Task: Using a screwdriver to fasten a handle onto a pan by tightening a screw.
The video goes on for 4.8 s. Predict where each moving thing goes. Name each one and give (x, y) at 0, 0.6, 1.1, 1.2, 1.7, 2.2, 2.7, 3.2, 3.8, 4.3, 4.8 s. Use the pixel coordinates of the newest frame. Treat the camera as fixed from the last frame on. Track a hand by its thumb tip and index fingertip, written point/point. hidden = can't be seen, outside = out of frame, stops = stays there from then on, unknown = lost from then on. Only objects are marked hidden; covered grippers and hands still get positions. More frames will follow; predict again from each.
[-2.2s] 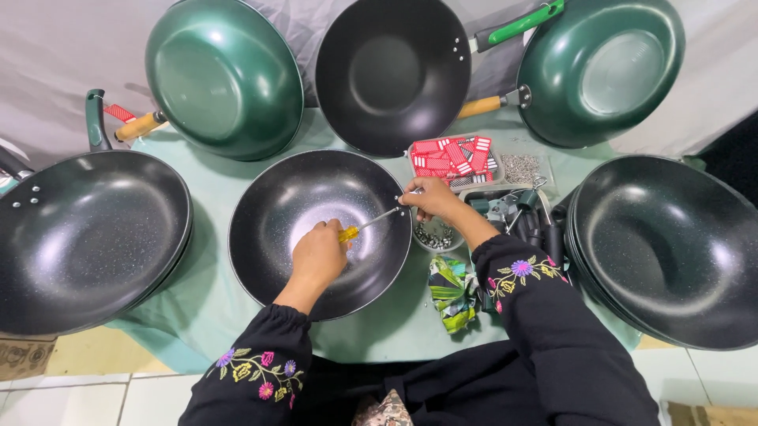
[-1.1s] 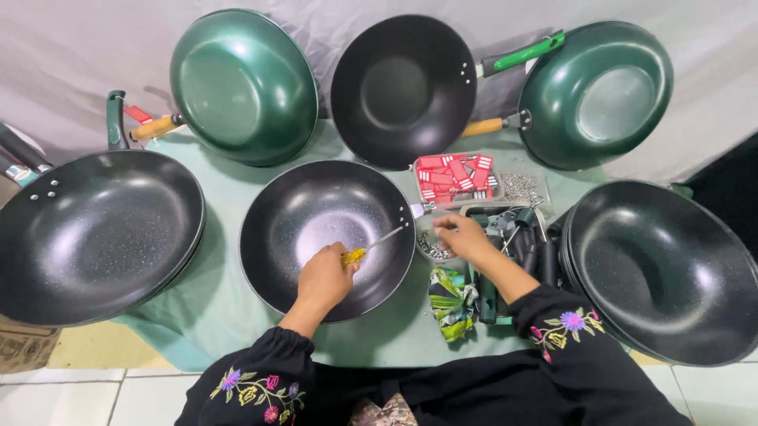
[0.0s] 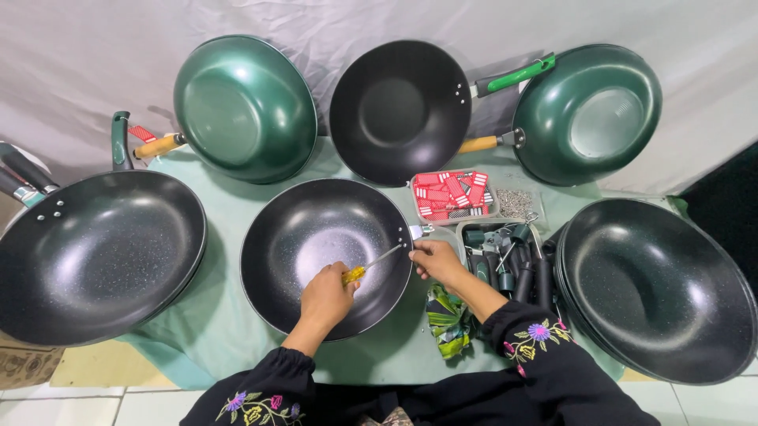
left hand: (354, 284)/(345, 276) (356, 278)/(347, 268) (351, 279)/(345, 269) (351, 280)/(344, 269) (346, 278)/(344, 265) (344, 272)/(338, 261) (344, 268)/(335, 261) (349, 273)/(339, 258) stops

